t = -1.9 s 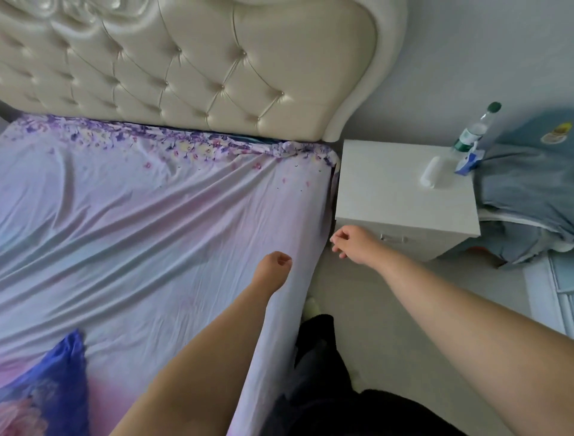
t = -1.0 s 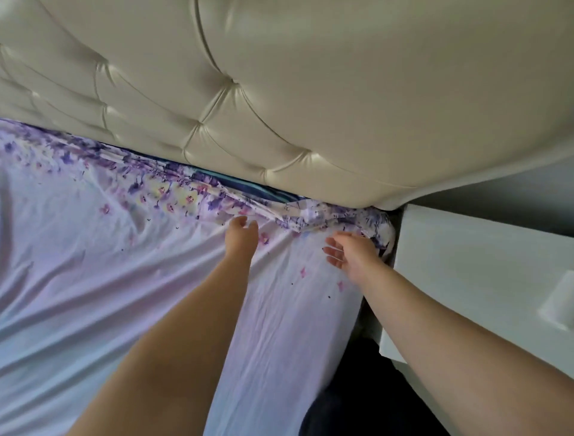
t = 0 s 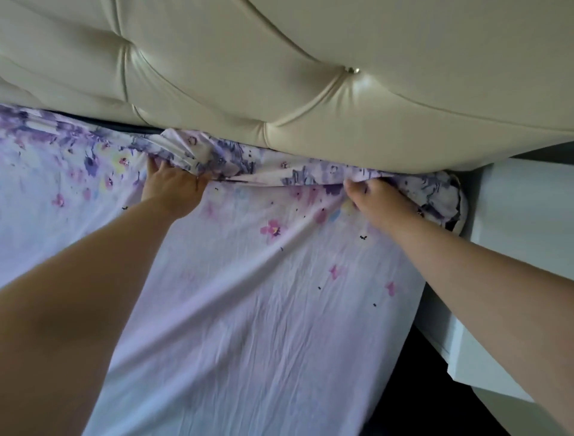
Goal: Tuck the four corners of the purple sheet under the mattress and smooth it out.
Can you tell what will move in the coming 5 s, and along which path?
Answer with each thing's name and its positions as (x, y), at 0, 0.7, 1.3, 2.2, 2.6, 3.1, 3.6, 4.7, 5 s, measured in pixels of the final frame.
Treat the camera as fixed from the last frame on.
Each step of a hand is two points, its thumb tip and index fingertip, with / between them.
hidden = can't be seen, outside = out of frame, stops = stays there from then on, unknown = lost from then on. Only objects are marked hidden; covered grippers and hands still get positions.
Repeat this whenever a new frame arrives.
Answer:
purple floral bed sheet: (224, 279) (233, 266) (267, 271) (278, 248) (268, 294) (237, 318) (223, 336) (183, 326) (177, 302)
left hand: (205, 174)/(191, 170) (225, 150)/(211, 144) (307, 174)/(291, 153) (430, 215)/(429, 191) (393, 214)/(380, 208) (375, 211)/(314, 192) (339, 252)/(332, 233) (283, 223)/(277, 234) (279, 230)/(266, 229)
right hand: (344, 182)/(351, 188) (374, 175)/(395, 170) (391, 191)/(416, 173) (426, 217)/(427, 209) (372, 301)/(367, 265) (351, 301)/(357, 255) (387, 243)/(394, 212) (318, 272)/(328, 229) (285, 187)/(305, 170)

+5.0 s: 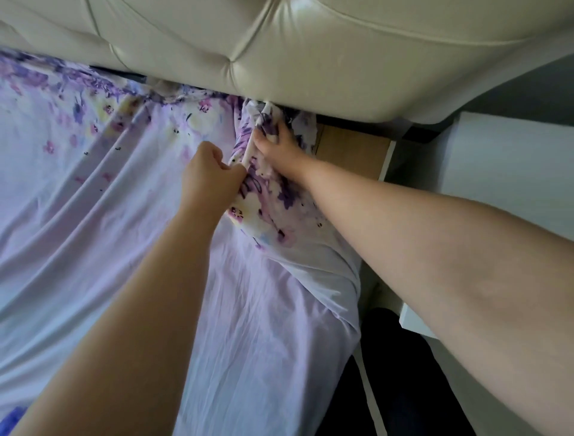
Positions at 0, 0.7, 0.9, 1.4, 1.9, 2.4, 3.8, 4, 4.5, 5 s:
purple floral bed sheet: (135, 225) (184, 225) (196, 220) (207, 224) (181, 272) outside outside outside outside outside
left hand: (236, 166)/(222, 163) (344, 168)/(313, 130) (367, 186)/(348, 135) (341, 223)/(322, 176) (286, 307)/(269, 278) outside outside outside outside outside
right hand: (248, 128)/(275, 119) (316, 104)/(310, 137) (355, 149)/(367, 145) (335, 184)/(351, 147) (302, 267)/(298, 229) outside outside outside outside outside

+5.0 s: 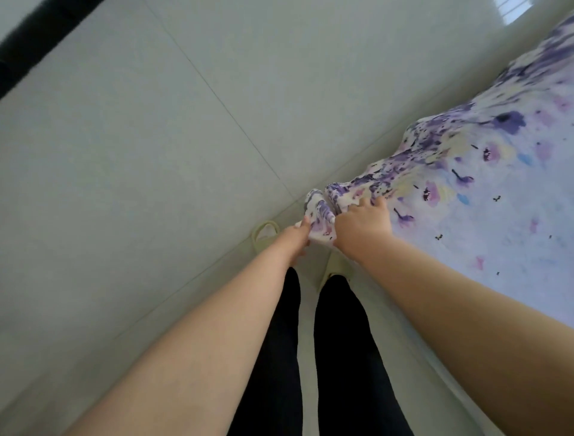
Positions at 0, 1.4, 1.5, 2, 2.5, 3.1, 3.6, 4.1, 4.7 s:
purple floral bed sheet: (484, 198) (500, 214) (504, 213) (564, 257) outside outside (514, 250) stops
left hand: (309, 217)/(310, 235) (391, 186)/(397, 198) (395, 192)/(399, 205) (427, 233)/(430, 248) (340, 233)/(347, 242) (373, 233)/(362, 215) (545, 37)/(512, 56) unknown
right hand: (336, 233)/(341, 222) (388, 160)/(377, 163) (362, 180)/(367, 192) (480, 274)/(420, 213) (404, 240)/(408, 188) (405, 238)/(408, 202) outside/(558, 123) unknown

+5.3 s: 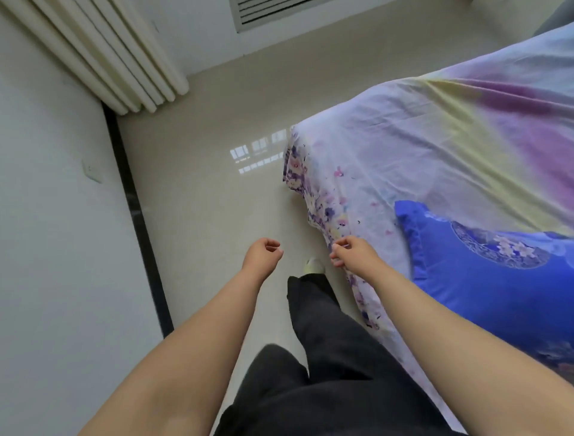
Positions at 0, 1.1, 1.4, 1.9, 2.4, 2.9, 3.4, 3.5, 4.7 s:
purple floral bed sheet: (448, 171) (348, 113) (342, 119) (335, 113) (337, 118) (338, 127) (337, 126) (337, 127) (350, 110)
left hand: (280, 245)/(279, 242) (277, 135)/(280, 140) (283, 133)/(289, 139) (270, 132)/(272, 127) (287, 136)/(286, 135) (291, 127)/(292, 133) (309, 115)/(313, 127) (311, 113)/(310, 128) (307, 121)/(318, 125)
right hand: (334, 240)/(332, 244) (289, 116)/(291, 115) (293, 129)/(294, 130) (287, 123)/(288, 125) (290, 123)/(298, 129) (282, 133)/(291, 138) (306, 119)/(307, 126) (304, 124)/(308, 130) (308, 94)/(312, 115)

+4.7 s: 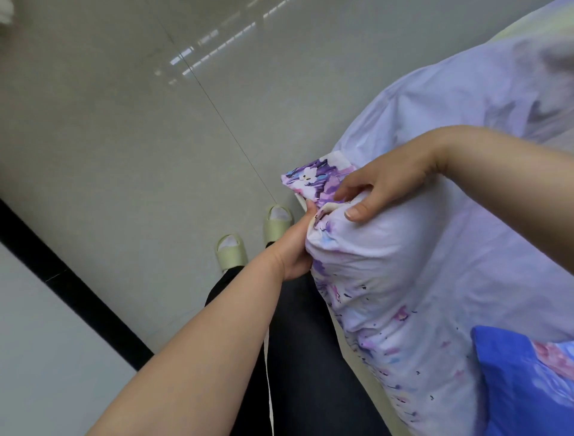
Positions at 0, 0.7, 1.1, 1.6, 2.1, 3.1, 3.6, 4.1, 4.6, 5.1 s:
purple floral bed sheet: (448, 243) (436, 238) (444, 244) (495, 211) (568, 212) (568, 212) (568, 212) (568, 212) outside outside
left hand: (321, 200)/(349, 216) (343, 205)/(335, 189) (318, 186)/(300, 179) (308, 197)/(319, 174) (300, 134)/(296, 141) unknown
right hand: (341, 221)/(335, 205) (332, 217)/(332, 178) (317, 191)/(340, 158) (322, 221)/(358, 156) (348, 120)/(348, 136) unknown

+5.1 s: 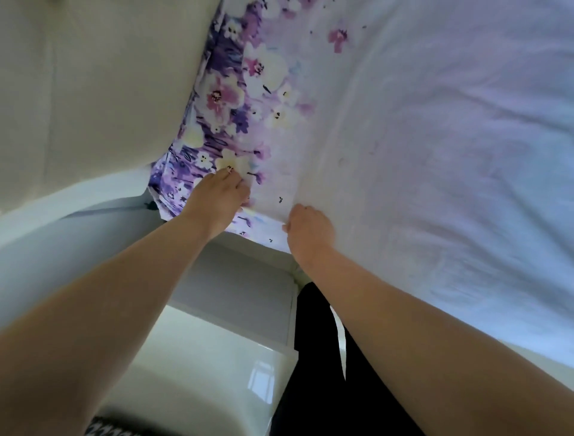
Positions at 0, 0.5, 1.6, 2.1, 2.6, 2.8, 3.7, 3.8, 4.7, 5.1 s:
purple floral bed sheet: (395, 153) (433, 137) (382, 148) (350, 146) (318, 154) (310, 157) (337, 173) (333, 170) (318, 171) (321, 175)
left hand: (220, 207)/(230, 198) (168, 191)/(187, 192) (185, 208)/(174, 200) (185, 214)/(185, 210) (155, 217)/(140, 225) (152, 237)/(157, 242) (175, 202)/(198, 194) (178, 200)/(199, 191) (215, 194)/(205, 209) (254, 181)/(246, 195)
right hand: (288, 219)/(296, 215) (237, 223)/(247, 231) (271, 242)/(285, 244) (245, 226)/(267, 234) (228, 217)/(239, 214) (221, 223)/(231, 218) (218, 197)/(178, 187) (219, 203)/(175, 186) (160, 187)/(164, 186) (215, 226)/(221, 194)

